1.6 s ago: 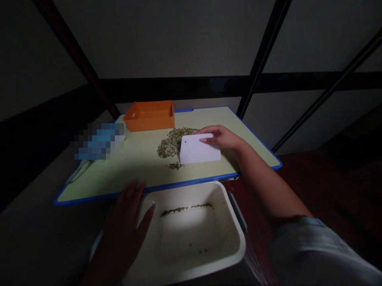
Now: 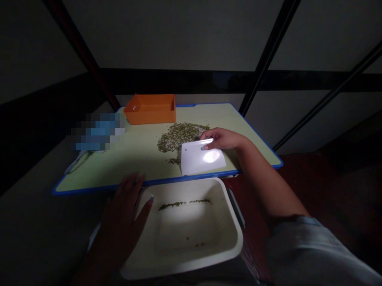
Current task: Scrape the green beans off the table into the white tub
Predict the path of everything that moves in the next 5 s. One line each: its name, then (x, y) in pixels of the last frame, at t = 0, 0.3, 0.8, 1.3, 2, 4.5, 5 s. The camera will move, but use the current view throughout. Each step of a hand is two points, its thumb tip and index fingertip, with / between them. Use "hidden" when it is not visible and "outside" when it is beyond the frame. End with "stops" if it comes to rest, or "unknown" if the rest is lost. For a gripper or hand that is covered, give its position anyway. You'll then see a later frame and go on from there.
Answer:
white plastic scraper: (202, 157) (202, 153) (202, 145) (202, 144) (202, 148) (211, 160) (215, 156)
right hand: (204, 151)/(202, 146) (204, 146)/(202, 141) (202, 137)/(202, 134) (202, 136)/(202, 134) (202, 139)/(201, 137) (215, 172)/(209, 158) (216, 171)/(213, 155)

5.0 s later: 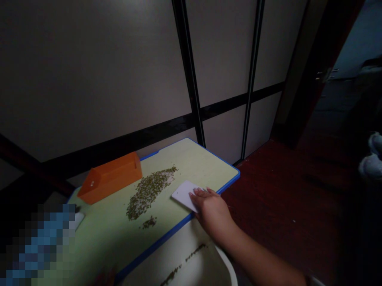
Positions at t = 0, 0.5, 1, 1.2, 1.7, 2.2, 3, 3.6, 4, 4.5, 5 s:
white plastic scraper: (190, 196) (192, 192) (195, 196) (195, 198) (175, 189) (166, 194) (168, 196) stops
right hand: (196, 212)/(189, 196) (199, 206)/(192, 191) (204, 212)/(195, 196) (205, 210)/(196, 197) (182, 185)/(175, 177) (164, 184)/(168, 180) (164, 186)/(174, 182) stops

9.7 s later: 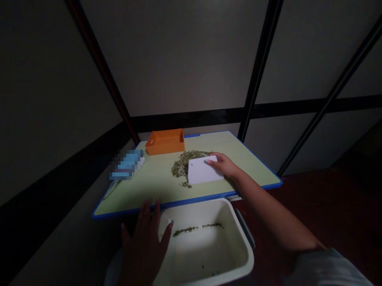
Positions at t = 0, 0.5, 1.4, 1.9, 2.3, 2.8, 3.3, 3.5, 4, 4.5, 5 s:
white plastic scraper: (205, 170) (203, 171) (204, 171) (202, 171) (202, 173) (201, 174) (200, 181) stops
small cluster of green beans: (185, 184) (185, 184) (185, 184) (186, 185) (186, 186) (188, 188) (189, 197) (189, 197) (188, 198) (189, 197) (189, 201)
right hand: (205, 161)/(209, 162) (204, 161)/(210, 163) (205, 162)/(210, 163) (203, 164)/(210, 164) (203, 165)/(208, 166) (201, 168)/(198, 161) (201, 173)/(195, 166) (201, 175)/(196, 168) (201, 176)/(197, 170) stops

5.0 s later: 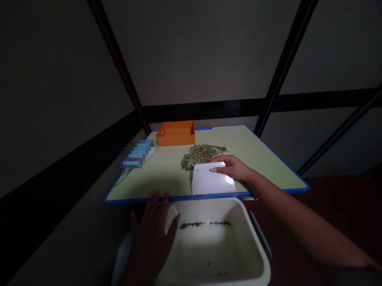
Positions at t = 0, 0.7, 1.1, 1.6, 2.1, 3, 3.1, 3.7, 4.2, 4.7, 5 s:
white plastic scraper: (213, 179) (216, 163) (215, 168) (216, 168) (216, 168) (217, 169) (218, 167) (216, 169) stops
right hand: (212, 171)/(209, 166) (218, 156)/(217, 151) (217, 160)/(215, 155) (217, 160)/(215, 157) (217, 160)/(215, 156) (218, 160)/(217, 156) stops

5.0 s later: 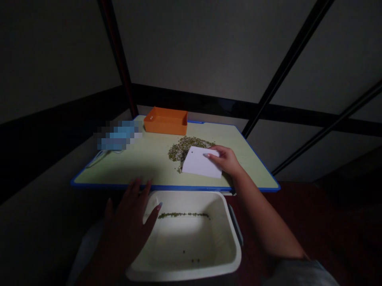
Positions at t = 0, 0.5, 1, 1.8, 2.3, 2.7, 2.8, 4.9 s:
white plastic scraper: (202, 162) (202, 163) (200, 163) (201, 160) (173, 203) (165, 193) (165, 191) (233, 165)
left hand: (153, 204)/(149, 183) (152, 205)/(149, 184) (152, 203)/(149, 184) (150, 202)/(148, 184) (148, 203)/(149, 184) (148, 205)/(149, 191) (148, 205)/(149, 191) (148, 201)/(149, 178)
right hand: (206, 155)/(207, 152) (205, 156)/(205, 154) (203, 155)/(203, 155) (205, 152)/(207, 152) (181, 227)/(170, 210) (161, 216)/(153, 198) (162, 215)/(154, 198) (243, 182)/(232, 166)

